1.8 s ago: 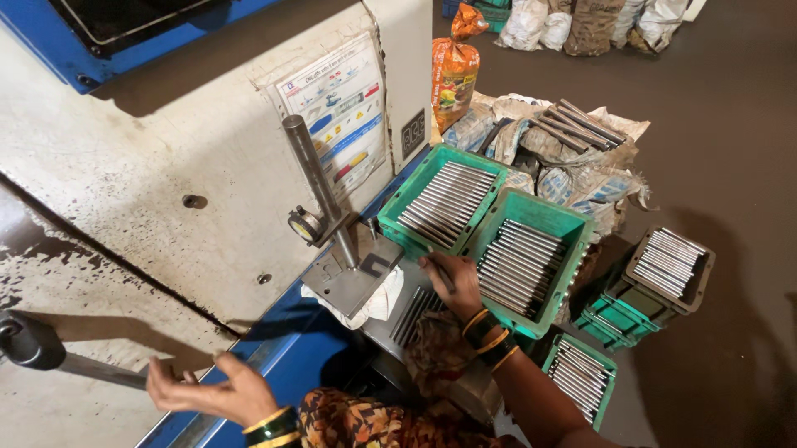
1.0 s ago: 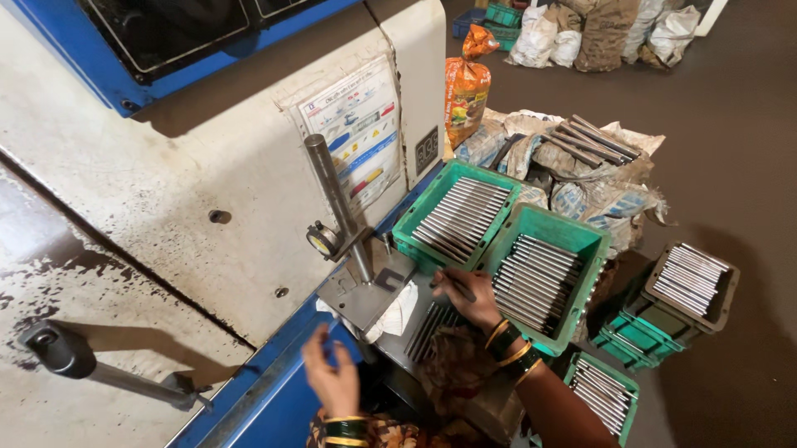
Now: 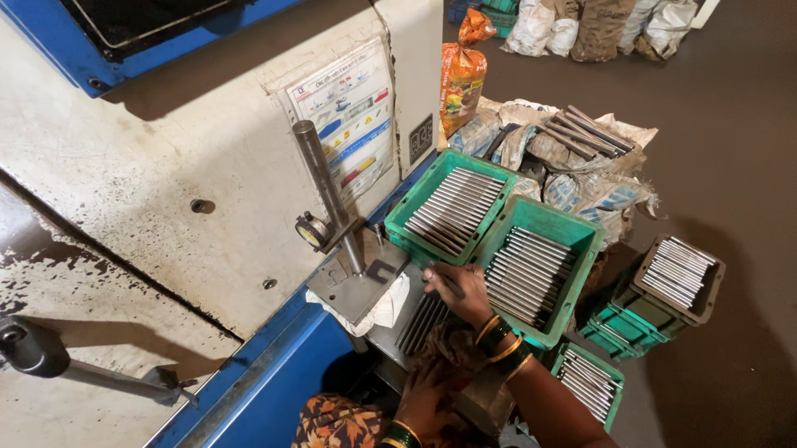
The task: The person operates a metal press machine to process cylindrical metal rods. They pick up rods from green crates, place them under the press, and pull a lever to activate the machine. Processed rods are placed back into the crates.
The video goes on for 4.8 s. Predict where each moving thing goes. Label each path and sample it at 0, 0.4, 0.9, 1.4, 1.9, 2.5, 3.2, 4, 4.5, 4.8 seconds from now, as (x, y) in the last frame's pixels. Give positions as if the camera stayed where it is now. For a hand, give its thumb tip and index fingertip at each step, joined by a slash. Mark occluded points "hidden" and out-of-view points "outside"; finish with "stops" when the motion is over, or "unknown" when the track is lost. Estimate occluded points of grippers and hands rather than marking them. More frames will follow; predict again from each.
white sliding machine door with handle: (30, 326) (30, 326) (30, 326) (30, 326) (30, 326) (30, 326) (30, 326) (30, 326) (30, 326) (9, 325)
left hand: (460, 402)/(467, 369) (461, 404)/(465, 371) (463, 403)/(468, 366) (462, 401)/(468, 370) (460, 401)/(466, 367) (467, 403)/(470, 367) (459, 396)/(468, 366) (398, 367)/(400, 354) (173, 377)/(73, 410) (116, 362)/(117, 358)

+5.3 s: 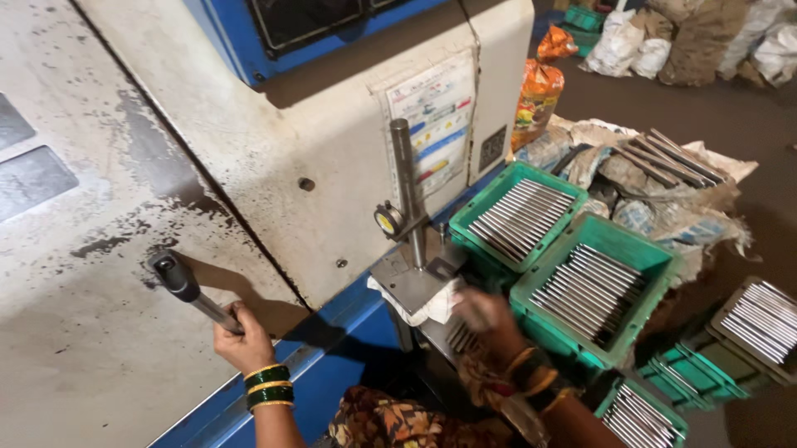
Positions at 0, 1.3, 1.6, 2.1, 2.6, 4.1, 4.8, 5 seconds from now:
dull steel rod: (479, 307) hidden (418, 419) (421, 405) (397, 342) (317, 211) (329, 216) (330, 216)
right hand: (458, 301)/(449, 300) outside (404, 435)/(398, 437) (400, 407)/(397, 423) (379, 351)/(365, 341) (295, 207)/(297, 201) (304, 217)/(305, 212) (305, 218)/(306, 212)

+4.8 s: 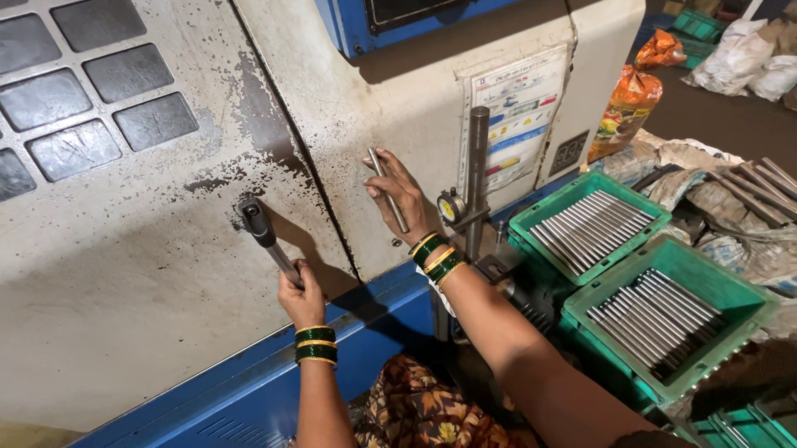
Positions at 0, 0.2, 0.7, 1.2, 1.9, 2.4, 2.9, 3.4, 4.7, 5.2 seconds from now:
dull steel rod: (389, 190) (390, 190) (385, 188) (381, 189) (384, 187) (383, 186) (384, 187) (384, 187) (376, 169) (373, 157)
right hand: (365, 187)/(367, 183) (367, 188)/(368, 183) (364, 185)/(364, 180) (360, 189)/(361, 183) (362, 186)/(364, 181) (362, 185)/(363, 180) (362, 185)/(364, 182) (363, 185)/(364, 181) (358, 162)/(352, 163) (361, 150)/(353, 151)

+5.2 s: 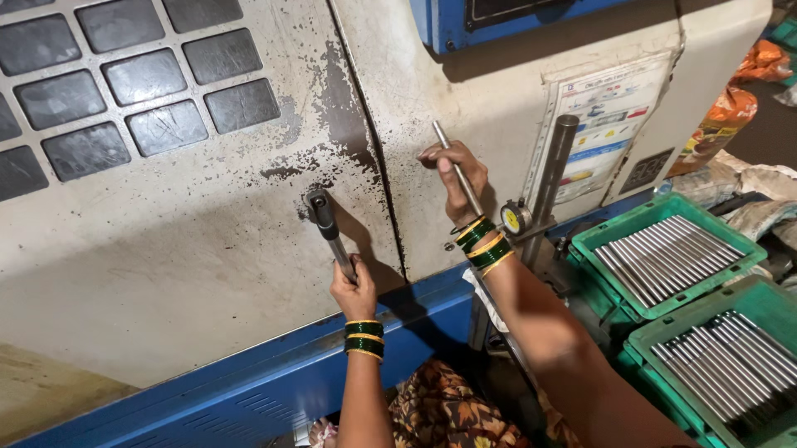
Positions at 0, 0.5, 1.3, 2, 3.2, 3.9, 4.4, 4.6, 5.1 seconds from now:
dull steel rod: (457, 169) (463, 164) (474, 153) (464, 138) (347, 247) (258, 243) (212, 163) (202, 157) (223, 154)
shiny machined steel rod: hidden hidden hidden hidden hidden (165, 154) (165, 154) (169, 151) (222, 164)
white sliding machine door with handle: (315, 195) (318, 194) (324, 188) (326, 183) (120, 252) outside (2, 294) stops
left hand: (357, 258)/(358, 258) (359, 257)/(360, 256) (367, 250)/(368, 252) (362, 232)/(366, 237) (173, 296)/(181, 294) (57, 326)/(61, 323) (67, 324)/(72, 324) stops
right hand: (446, 161)/(435, 160) (451, 156)/(439, 156) (460, 142)/(450, 145) (450, 130)/(441, 128) (333, 237)/(337, 250) (253, 234)/(254, 247) (184, 150)/(192, 154) (177, 136)/(187, 147) (207, 132)/(215, 150)

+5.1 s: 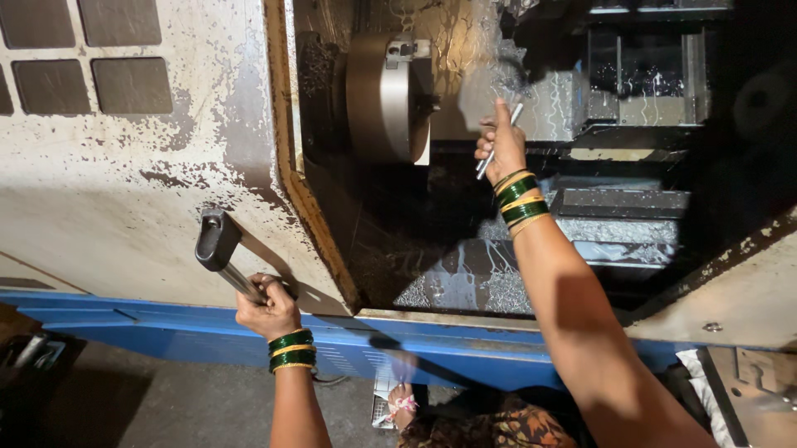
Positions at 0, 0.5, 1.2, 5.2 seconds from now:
dull steel rod: (494, 122) (476, 110) (447, 103) hidden
shiny machined steel rod: (499, 141) (488, 142) (465, 152) hidden
left hand: (264, 278)/(267, 277) (263, 278)/(265, 279) (263, 279)/(265, 278) outside
right hand: (495, 86)/(481, 112) (492, 91)/(474, 110) (444, 131)/(476, 93) unknown

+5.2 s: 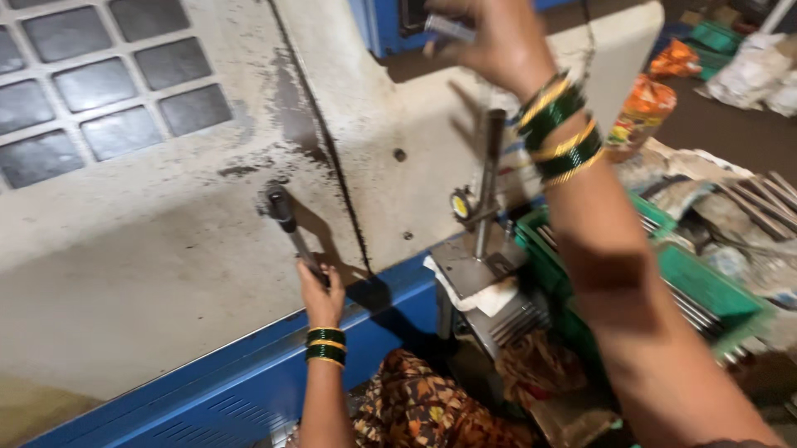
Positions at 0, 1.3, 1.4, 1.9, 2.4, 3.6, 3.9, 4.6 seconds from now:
shiny machined steel rod: hidden (465, 273) (462, 273) (460, 273) (456, 268) (473, 257) (475, 252) (477, 247)
white sliding machine door with handle: (273, 194) (305, 183) stops
left hand: (333, 262)/(309, 251) (466, 357)/(462, 328) (467, 361)/(462, 332) (465, 367)/(464, 341) (463, 367)/(465, 344) (479, 361)/(482, 347) (480, 360)/(484, 346) (485, 361)/(488, 349)

